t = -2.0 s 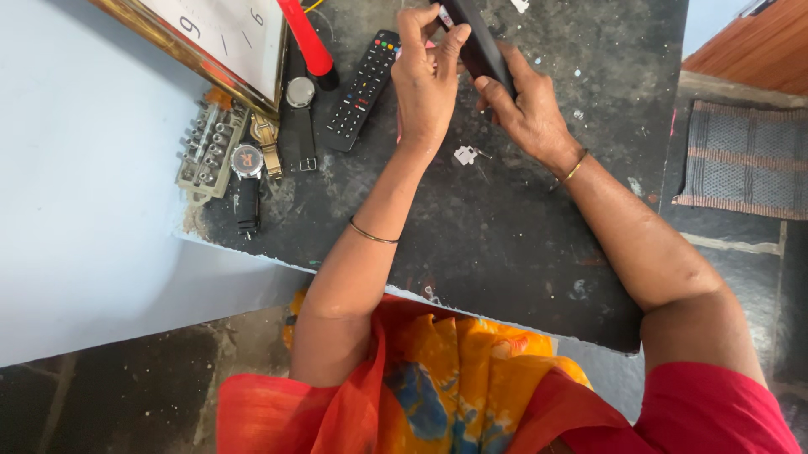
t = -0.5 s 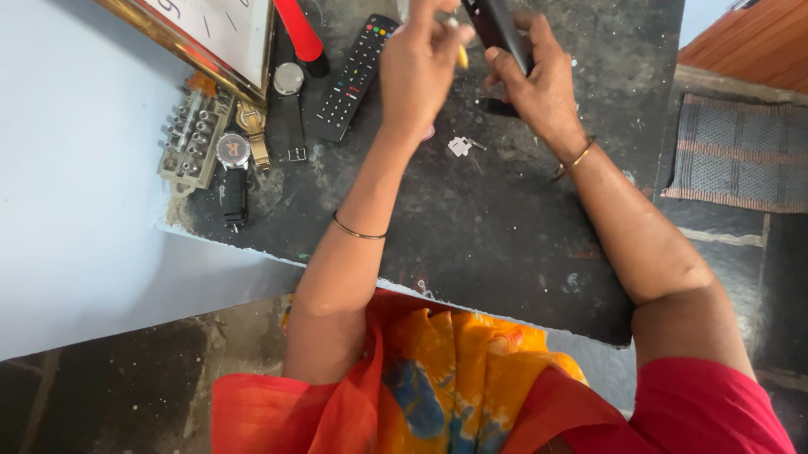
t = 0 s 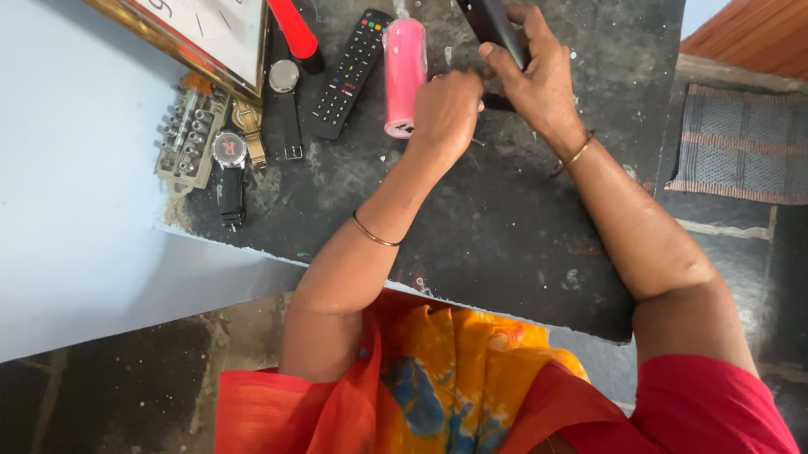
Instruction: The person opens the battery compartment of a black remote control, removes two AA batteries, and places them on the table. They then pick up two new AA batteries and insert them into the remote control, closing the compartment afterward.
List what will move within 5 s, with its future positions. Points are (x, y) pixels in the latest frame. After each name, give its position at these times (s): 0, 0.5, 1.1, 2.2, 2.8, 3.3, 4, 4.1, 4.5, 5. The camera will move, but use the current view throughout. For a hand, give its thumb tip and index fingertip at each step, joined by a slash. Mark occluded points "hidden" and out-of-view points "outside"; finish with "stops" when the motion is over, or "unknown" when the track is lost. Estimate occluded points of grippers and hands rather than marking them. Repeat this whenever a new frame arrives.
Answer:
black remote control: (494, 28) (486, 33) (462, 26) (513, 36) (522, 36) (526, 38) (532, 43) (532, 40) (483, 49) (494, 41)
gold and white battery: (465, 84) (472, 117) stops
left hand: (478, 95)/(475, 96) (426, 36)/outside (450, 39)/outside (531, 94)/(498, 41) (529, 71)/(513, 52) (514, 64)/(516, 48) (506, 65)/(513, 52) (503, 60)/(509, 48) (477, 58)/(502, 64) (489, 62)/(498, 65)
right hand: (487, 48)/(499, 12) (480, 55)/(492, 19) (591, 28)/(483, 29) (539, 27)/(513, 4) (579, 3)/(523, 2) (572, 13)/(529, 2) (573, 12)/outside (557, 26)/(528, 3) (478, 93)/(486, 27) (486, 77)/(499, 15)

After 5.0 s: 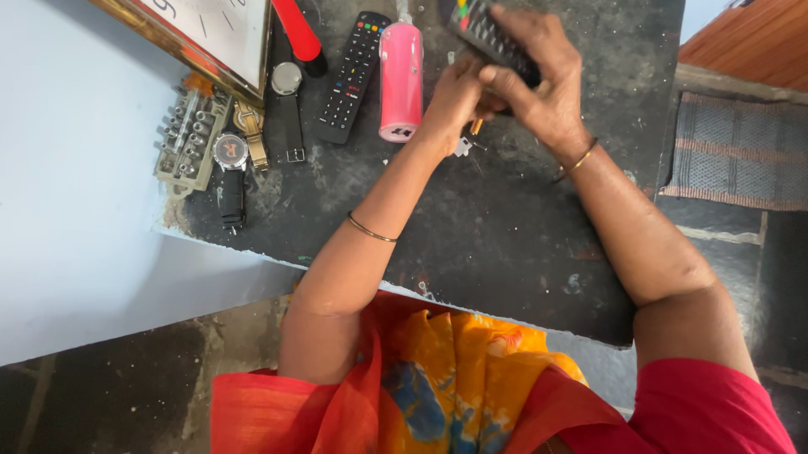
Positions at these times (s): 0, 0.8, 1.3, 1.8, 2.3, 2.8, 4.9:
black remote control: (494, 40) (500, 31) (490, 38) (483, 46) (482, 47) (484, 52) (510, 79)
gold and white battery: (477, 124) hidden hidden (478, 106) (483, 108) (477, 114) (477, 114)
left hand: (488, 61)/(496, 64) (500, 128)/(511, 99) (493, 80)/(484, 74) (482, 96)/(468, 84) (491, 99)/(484, 80) (431, 35)/(404, 13) unknown
right hand: (485, 77)/(500, 14) (499, 61)/(513, 12) (502, 75)/(509, 29) (494, 83)/(501, 34) (496, 70)/(502, 33) (497, 56)/(505, 25) (519, 52)/(522, 41)

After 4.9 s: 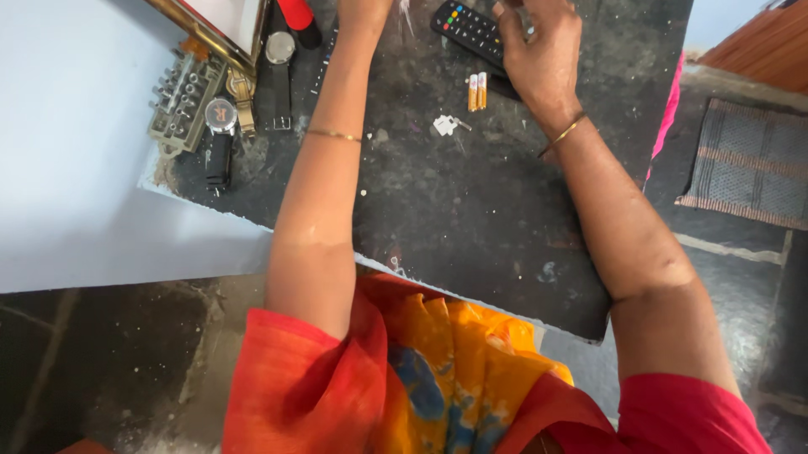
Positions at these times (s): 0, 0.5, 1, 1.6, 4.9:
black remote control: (476, 33) (466, 46) (500, 51) stops
black remote control: (323, 63) (325, 61) hidden hidden (298, 54)
small white plastic piece: (444, 125) (444, 125) (444, 125) (441, 120) (393, 59)
right hand: (505, 13)/(509, 0) (494, 28)/(506, 25) (424, 116)/(422, 80) (430, 139)/(425, 120) (429, 54)/(418, 34)

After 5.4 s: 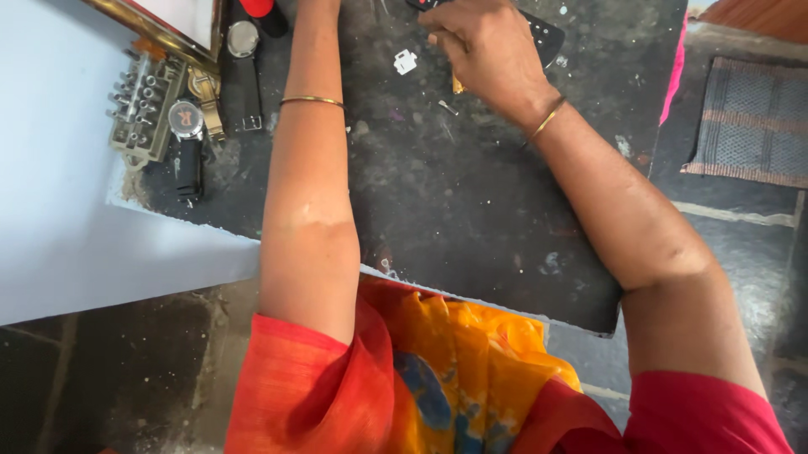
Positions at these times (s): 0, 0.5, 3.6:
black remote control: (307, 67) (307, 67) (383, 81)
right hand: (438, 38)/(430, 21) (454, 27)/(448, 13) (454, 61)/(445, 40)

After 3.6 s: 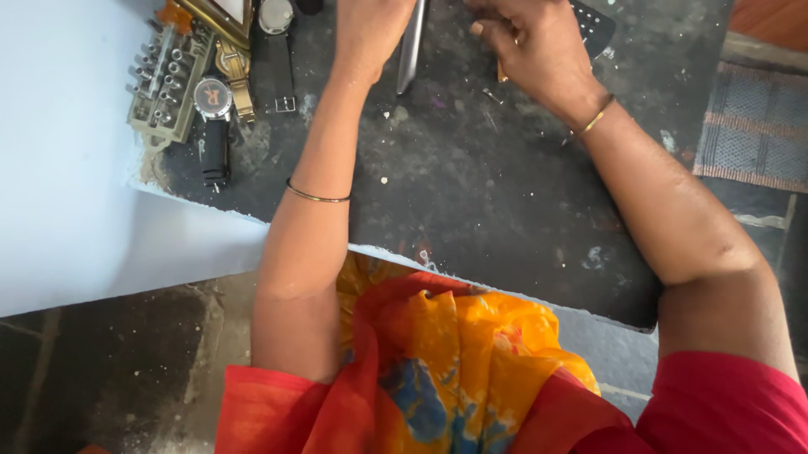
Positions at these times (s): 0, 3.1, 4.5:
black remote control: (412, 44) outside (466, 1)
left hand: outside/(402, 2) (511, 22)/outside (500, 19)/outside

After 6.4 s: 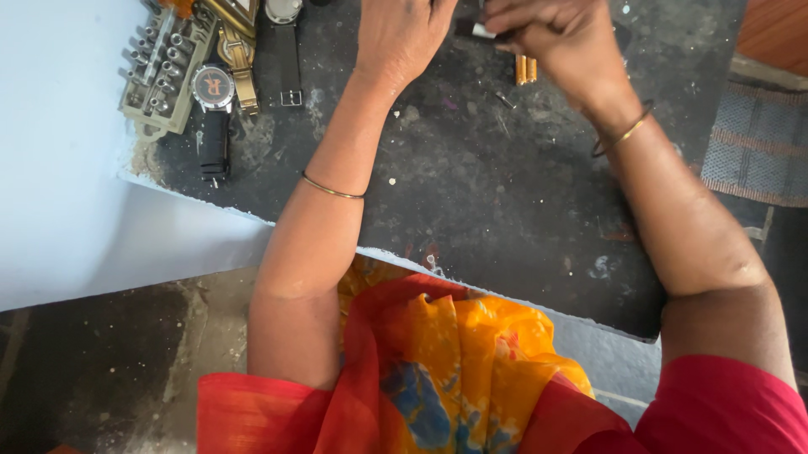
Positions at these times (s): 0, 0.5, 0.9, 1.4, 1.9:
black battery cover with white label: (480, 29) (459, 73) stops
right hand: (519, 33)/(494, 22) (499, 48)/(478, 36) outside outside outside

